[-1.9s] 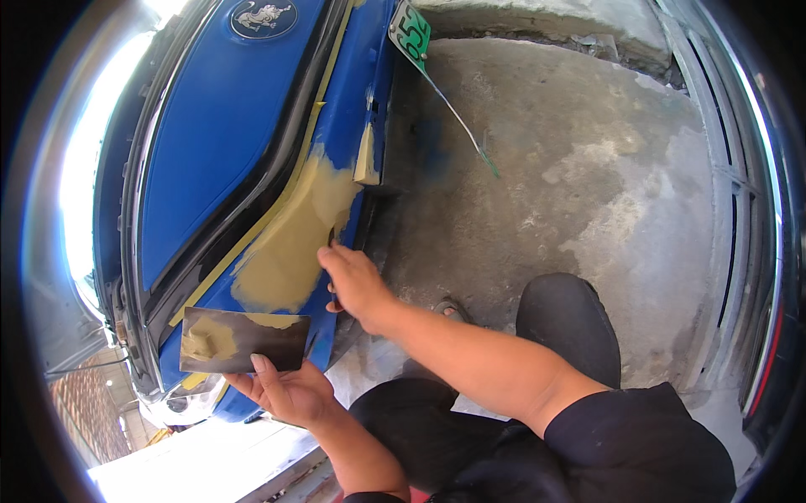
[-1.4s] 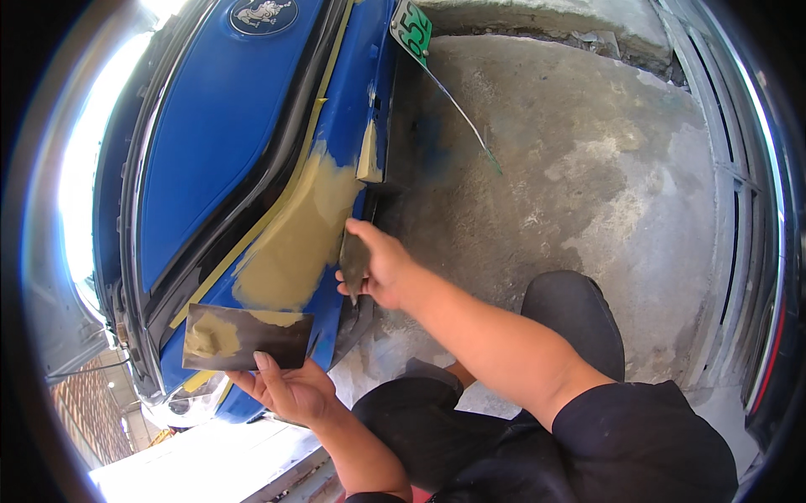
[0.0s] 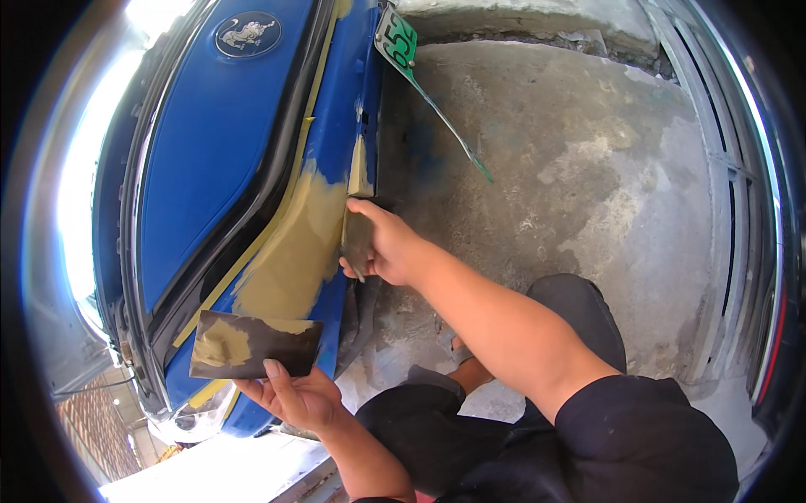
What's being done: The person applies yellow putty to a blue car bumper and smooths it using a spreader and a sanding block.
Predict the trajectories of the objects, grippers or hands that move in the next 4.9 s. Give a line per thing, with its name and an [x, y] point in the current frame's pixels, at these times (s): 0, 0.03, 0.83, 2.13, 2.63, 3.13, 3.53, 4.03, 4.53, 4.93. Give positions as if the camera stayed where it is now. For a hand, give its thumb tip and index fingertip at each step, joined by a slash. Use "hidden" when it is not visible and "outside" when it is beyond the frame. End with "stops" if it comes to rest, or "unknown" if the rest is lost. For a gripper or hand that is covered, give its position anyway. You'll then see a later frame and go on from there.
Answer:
metal plate with yellow putty blob: [256, 346] [255, 345] [257, 340] [273, 306] [273, 322] [274, 320] [295, 317] [328, 338] [325, 340] [317, 342]
dark metal putty spreader: [358, 241] [365, 242] [359, 231] [378, 290] [375, 227] [378, 227] [382, 244] [318, 286] [311, 287] [304, 295]
left hand: [268, 366]/[229, 348] [269, 365]/[230, 347] [269, 362]/[230, 343] [284, 334]/[257, 312] [278, 350]/[250, 328] [278, 347]/[253, 324] [291, 339]/[272, 311] [322, 358]/[309, 314] [319, 361]/[304, 317] [314, 366]/[295, 321]
right hand: [358, 200]/[342, 222] [361, 204]/[344, 226] [355, 192]/[342, 215] [399, 317]/[374, 299] [389, 250]/[367, 226] [390, 251]/[369, 229] [388, 267]/[372, 237] [360, 247]/[365, 212] [336, 235]/[348, 201] [362, 262]/[364, 207]

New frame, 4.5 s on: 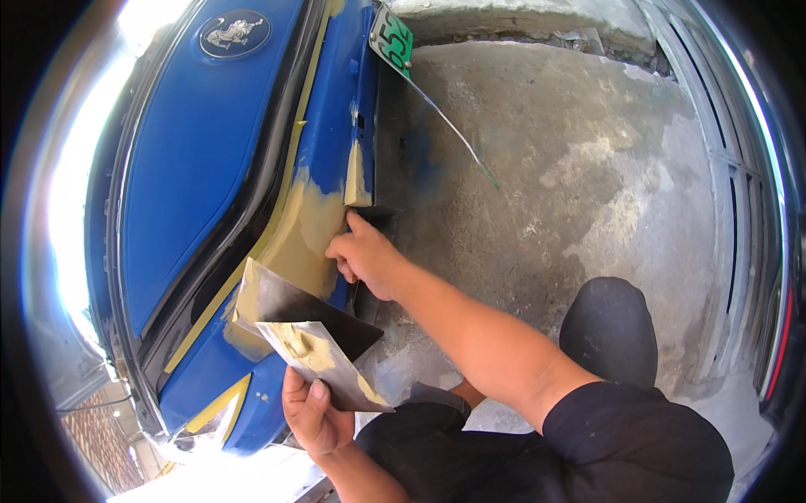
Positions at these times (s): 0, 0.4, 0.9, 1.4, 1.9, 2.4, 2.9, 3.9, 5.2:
metal plate with yellow putty blob: [324, 366] [315, 369] [315, 368] [316, 366] [316, 364] [314, 368] [353, 367] [295, 325] [267, 340]
dark metal putty spreader: [306, 309] [299, 318] [297, 317] [296, 317] [296, 316] [293, 319] [348, 299] [357, 299] [360, 254]
right hand: [331, 251]/[342, 214] [359, 278]/[360, 220] [355, 284]/[357, 224] [361, 286]/[358, 224] [349, 281]/[352, 216] [337, 299]/[340, 235] [357, 288]/[337, 294] [378, 335]/[347, 303] [351, 215]/[335, 236]

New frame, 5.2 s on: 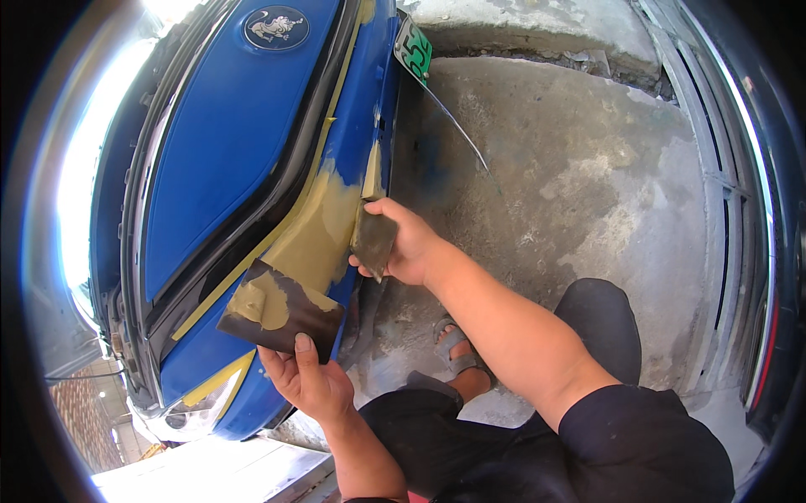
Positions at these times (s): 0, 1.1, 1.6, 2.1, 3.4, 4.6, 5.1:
metal plate with yellow putty blob: [282, 312] [265, 331] [265, 330] [266, 332] hidden [294, 320] [280, 332]
dark metal putty spreader: [374, 243] [360, 262] [366, 239] [370, 213] [361, 199] [373, 295] [343, 231]
left hand: [300, 340]/[267, 316] [285, 356]/[248, 336] stops
right hand: [370, 205]/[351, 224] [363, 283]/[355, 243] [381, 261]/[351, 239] [388, 233]/[354, 212] [381, 227]/[348, 201] [393, 328]/[358, 303] [345, 262]/[334, 221]

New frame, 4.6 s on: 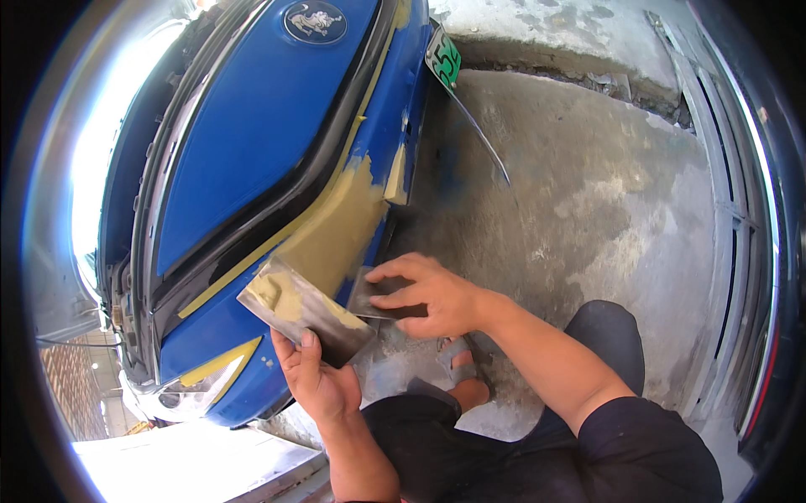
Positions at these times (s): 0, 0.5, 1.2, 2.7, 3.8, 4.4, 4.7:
metal plate with yellow putty blob: [306, 311] [290, 322] [275, 334] [283, 326] [287, 319] [294, 309] [294, 312]
dark metal putty spreader: [388, 294] [363, 229] [345, 271] [408, 248] [369, 238] [359, 240] [400, 208]
left hand: [307, 336]/[279, 306] [292, 346]/[264, 321] [281, 356]/[251, 330] [285, 349]/[257, 323] [291, 343]/[261, 315] [297, 334]/[269, 308] [297, 336]/[270, 308]
right hand: [404, 328]/[372, 300] [362, 260]/[355, 218] [344, 300]/[339, 259] [403, 219]/[391, 223] [362, 235]/[374, 212] [350, 235]/[364, 213] [397, 168]/[380, 197]

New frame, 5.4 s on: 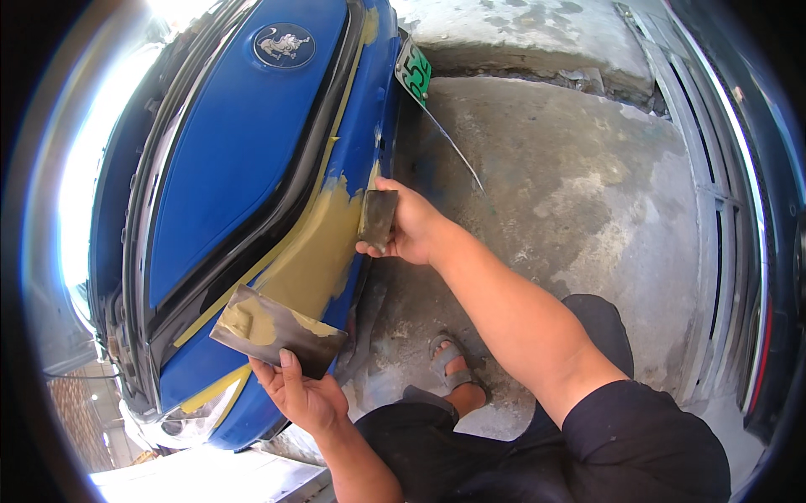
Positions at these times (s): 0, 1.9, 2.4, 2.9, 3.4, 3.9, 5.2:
metal plate with yellow putty blob: [278, 332] [274, 333] [289, 322] [308, 333] [327, 352] [323, 350] [320, 350]
dark metal putty spreader: [378, 219] [340, 242] [351, 263] [392, 280] [323, 300] [316, 302] [311, 299]
left hand: [283, 355]/[252, 331] [282, 355]/[253, 331] [294, 344]/[266, 317] [312, 355]/[295, 318] [328, 374]/[314, 330] [324, 374]/[310, 331] [321, 373]/[307, 329]
right hand: [378, 179]/[357, 210] [339, 219]/[345, 213] [340, 268]/[342, 240] [390, 291]/[366, 267] [375, 202]/[371, 192] [352, 257]/[359, 239] [352, 264]/[364, 203]

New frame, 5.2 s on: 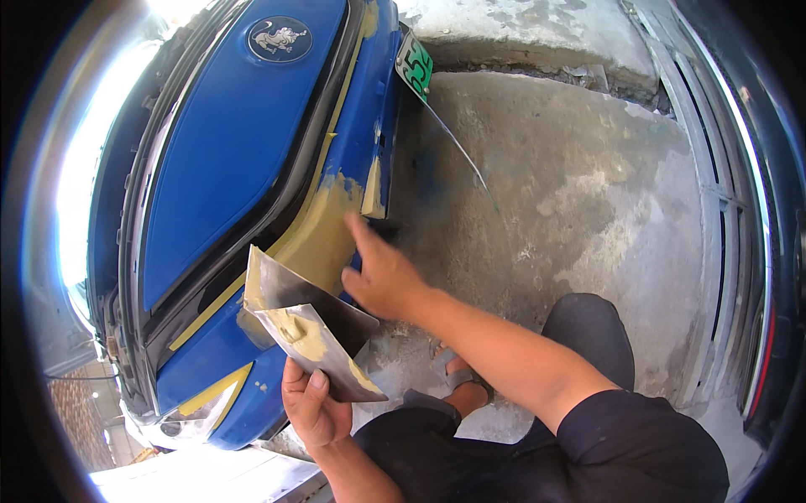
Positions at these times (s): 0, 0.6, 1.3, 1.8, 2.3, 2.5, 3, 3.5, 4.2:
metal plate with yellow putty blob: [319, 353] [323, 351] [306, 366] [347, 359] [305, 323] [305, 318] [286, 341] stops
dark metal putty spreader: [309, 301] [313, 296] [295, 319] [347, 303] [402, 270] [390, 294] [390, 266] [400, 280] [374, 286]
left hand: [319, 377]/[305, 331] [321, 377]/[305, 331] [309, 390]/[292, 344] [340, 382]/[336, 336] [316, 349]/[290, 318] [318, 343]/[291, 314] [297, 370]/[268, 345] stops
right hand: [351, 263]/[364, 200] [347, 241]/[355, 176] [356, 308]/[364, 244] [377, 282]/[345, 295] [412, 303]/[398, 267] [409, 330]/[386, 306] [402, 288]/[385, 257] [400, 251]/[379, 266] [372, 248]/[353, 271]

